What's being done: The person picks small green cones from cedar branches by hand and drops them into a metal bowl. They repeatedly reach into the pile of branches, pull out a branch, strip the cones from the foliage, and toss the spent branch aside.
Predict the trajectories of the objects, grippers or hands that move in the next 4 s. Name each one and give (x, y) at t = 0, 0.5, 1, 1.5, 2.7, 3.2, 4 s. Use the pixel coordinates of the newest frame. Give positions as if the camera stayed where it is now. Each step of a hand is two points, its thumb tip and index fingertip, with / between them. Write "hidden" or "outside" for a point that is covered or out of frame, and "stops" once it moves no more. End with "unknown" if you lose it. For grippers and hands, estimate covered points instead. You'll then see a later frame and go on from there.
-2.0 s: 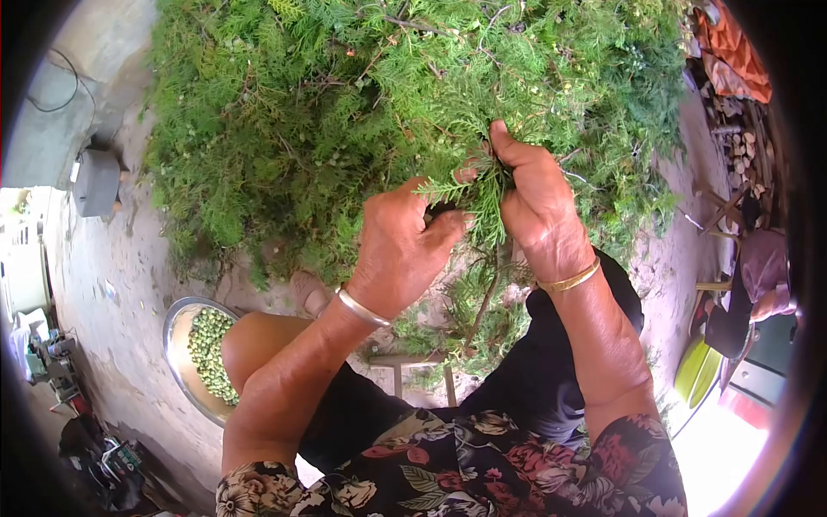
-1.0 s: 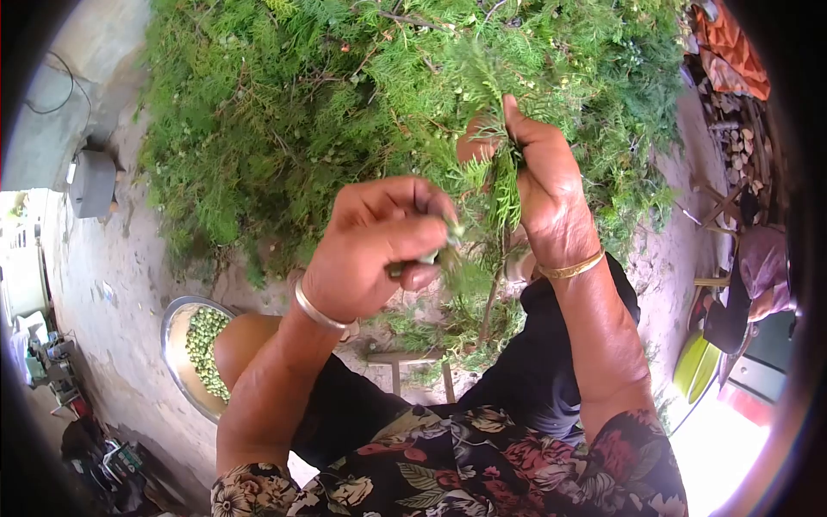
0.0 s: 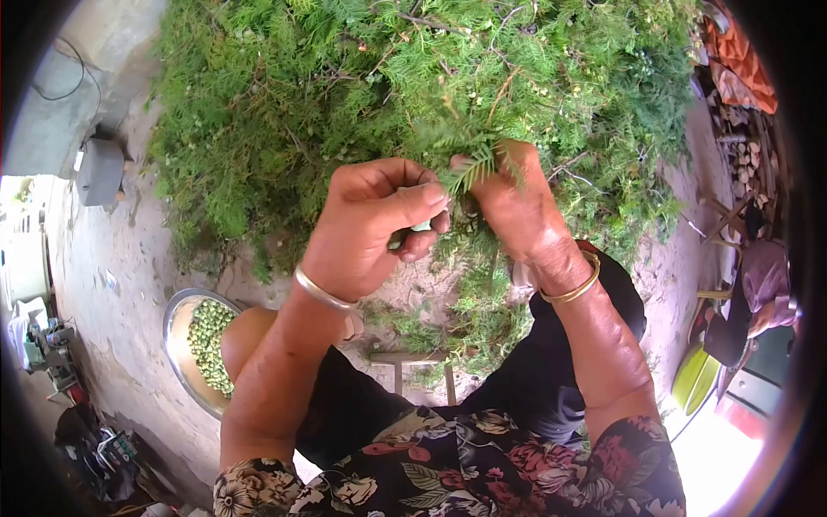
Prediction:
leafy cedar branch with a long stem: (478, 191) (509, 192) (489, 201) (501, 185) (394, 485) (483, 443) (424, 446)
handful of green cedar cones: (419, 226) (400, 212) (382, 200) (366, 189) (302, 500) (275, 475) hidden
left hand: (435, 187)/(438, 197) (434, 178)/(433, 180) (476, 222)/(467, 203) (369, 159)/(385, 153) (295, 500)/(302, 481) (283, 476)/(273, 475) (386, 494)/(351, 467)
right hand: (446, 186)/(458, 184) (545, 116)/(513, 129) (479, 128)/(442, 147) (542, 106)/(509, 113) (379, 497)/(360, 454) (486, 414)/(478, 411) (417, 433)/(394, 408)

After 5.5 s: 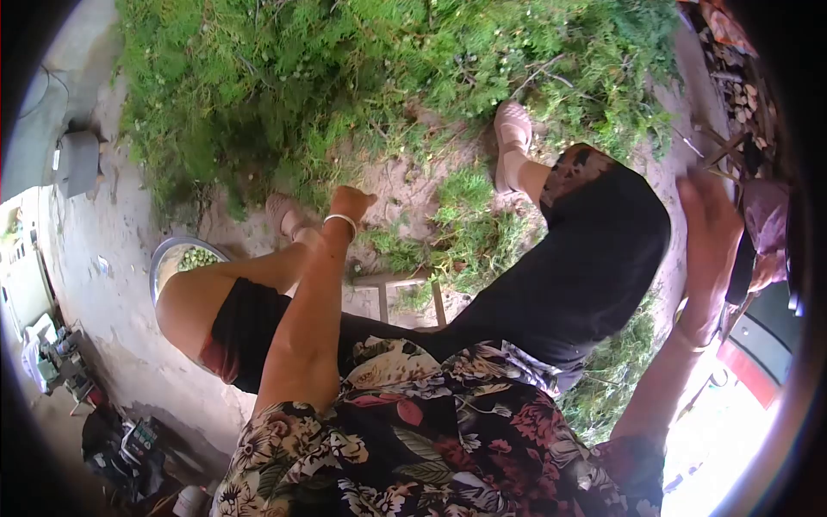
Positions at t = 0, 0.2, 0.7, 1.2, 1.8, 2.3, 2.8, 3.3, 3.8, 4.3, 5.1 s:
handful of green cones with leaf scraps: hidden hidden hidden hidden hidden hidden hidden hidden (415, 152) (469, 113) (419, 86)
left hand: (369, 201)/(361, 204) (357, 227)/(355, 223) (361, 268)/(358, 271) (367, 234)/(364, 240) (396, 156)/(391, 150) (409, 186)/(412, 185) (395, 162)/(396, 153) (427, 161)/(417, 150) (423, 141)/(421, 140) (465, 101)/(480, 91) (399, 68)/(412, 69)
right hand: (688, 183)/(696, 169) (552, 77)/(552, 48) (498, 105)/(498, 67) (469, 147)/(470, 96) (461, 176)/(455, 121) (475, 176)/(467, 134) (467, 166)/(459, 134) (468, 176)/(459, 149) (502, 137)/(483, 108) (498, 78)/(496, 76) (459, 71)/(461, 74)

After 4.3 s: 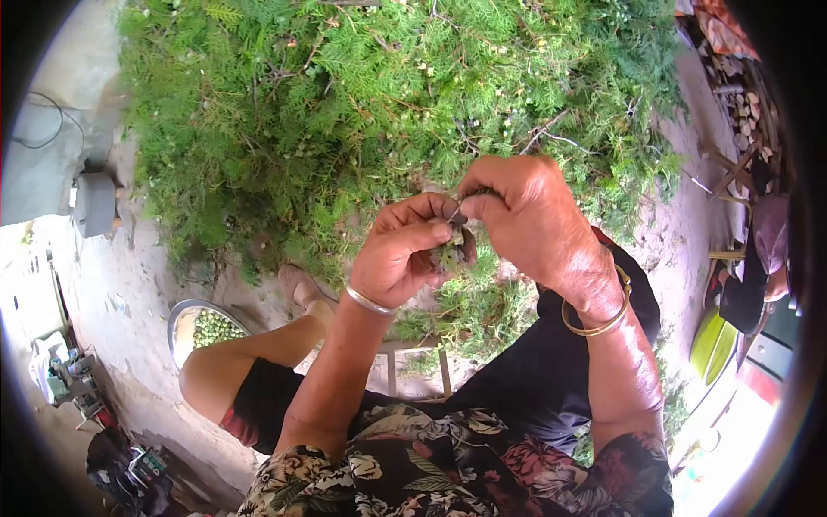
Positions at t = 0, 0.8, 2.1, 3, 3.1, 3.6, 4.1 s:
handful of green cones with leaf scraps: (451, 246) (399, 227) (429, 229) (432, 226) (432, 226) (434, 223) hidden
left hand: (447, 232)/(464, 216) (378, 207)/(392, 203) (434, 230)/(433, 225) (453, 204)/(450, 197) (453, 205)/(452, 198) (427, 210)/(439, 208) (204, 293)/(205, 290)
right hand: (482, 204)/(480, 202) (437, 211)/(441, 210) (559, 206)/(563, 169) (539, 223)/(544, 176) (530, 241)/(524, 206) (525, 218)/(522, 178) (491, 184)/(515, 180)

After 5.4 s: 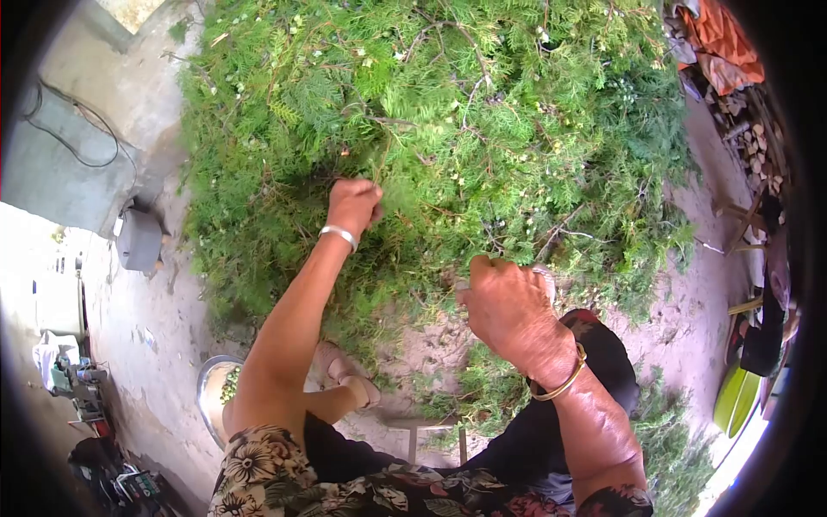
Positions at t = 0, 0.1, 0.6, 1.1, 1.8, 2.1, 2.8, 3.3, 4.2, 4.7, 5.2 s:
small cedar sprig: (390, 196) (382, 221) (432, 281) (368, 298) (359, 296) (357, 301) (367, 297) (353, 303) (361, 299) (377, 308) (370, 312)
handful of pale green cedar cones: hidden hidden hidden (369, 247) (326, 260) (325, 262) (336, 282) (311, 281) (335, 293) (348, 299) (320, 284)
left hand: (380, 190)/(380, 198) (362, 218)/(365, 225) (402, 336)/(407, 334) (320, 267)/(333, 255) (344, 286)/(338, 252) (334, 281)/(331, 249) (325, 268)/(330, 280) (290, 250)/(303, 267) (312, 268)/(321, 259) (370, 314)/(355, 290) (352, 302)/(353, 291)
right hand: (480, 300)/(487, 277) (462, 299)/(475, 284) (440, 209)/(418, 228) (395, 301)/(395, 307) (372, 302)/(378, 297) (374, 303)/(383, 303) (383, 295)/(382, 291) (344, 306)/(357, 305) (368, 283)/(395, 310) (379, 298)/(404, 319) (369, 307)/(402, 325)

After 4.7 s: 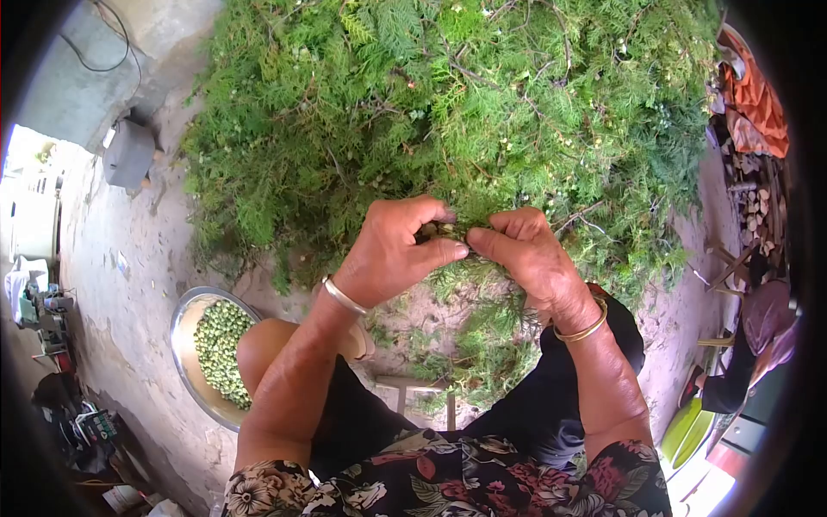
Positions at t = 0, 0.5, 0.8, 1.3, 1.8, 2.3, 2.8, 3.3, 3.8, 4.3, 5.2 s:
small cedar sprig: (468, 246) (471, 247) (510, 224) (491, 219) (532, 204) hidden hidden hidden hidden hidden hidden
large forked cedar branch: hidden hidden hidden hidden hidden hidden hidden hidden (465, 146) (478, 149) (434, 220)
handful of pale green cedar cones: (437, 230) (408, 207) (390, 193) (455, 245) (430, 222) (376, 214) hidden hidden hidden hidden hidden
left hand: (460, 251)/(447, 221) (456, 232)/(453, 221) (371, 167)/(397, 167) (458, 210)/(468, 221) (415, 197)/(444, 200) (356, 169)/(388, 187) (203, 305)/(201, 298) (205, 341)/(199, 349) (440, 198)/(441, 189) (480, 189)/(480, 180) (458, 308)/(447, 306)
right hand: (472, 234)/(491, 261) (473, 241)/(502, 266) (531, 197)/(547, 232) (476, 228)/(481, 228) (515, 214)/(521, 229) (478, 342)/(488, 316) (488, 330)/(499, 315) (496, 319)/(496, 320) (511, 313)/(509, 308) (521, 315)/(522, 310) (538, 258)/(546, 242)

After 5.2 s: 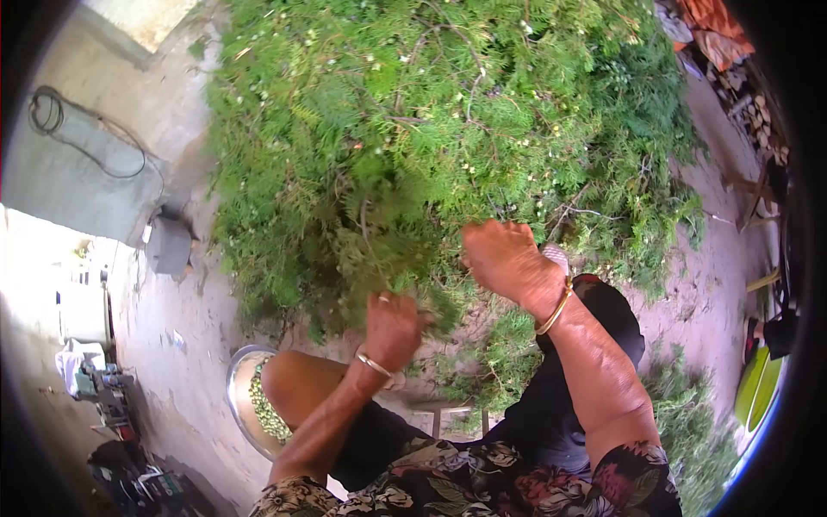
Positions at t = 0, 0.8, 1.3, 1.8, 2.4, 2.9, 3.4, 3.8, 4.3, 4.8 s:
large forked cedar branch: (377, 252) (272, 430) (271, 419) (413, 491) (446, 484) (422, 477) (421, 489) (430, 473) (424, 472) (423, 481)
left hand: (427, 320)/(414, 320) (149, 421)/(152, 413) (121, 441)/(132, 441) (290, 464)/(304, 471) (344, 458)/(360, 461) (298, 440)/(305, 429) (402, 477)/(397, 465) (394, 445)/(392, 443) (302, 423)/(315, 425) (442, 464)/(421, 432)
right hand: (472, 260)/(479, 244) (412, 347)/(434, 292) (428, 325)/(430, 308) (570, 416)/(560, 397) (546, 448)/(584, 423) (470, 428)/(471, 418) (469, 431)/(467, 424) (472, 434)/(464, 431) (471, 440)/(469, 435) (474, 442)/(464, 439)

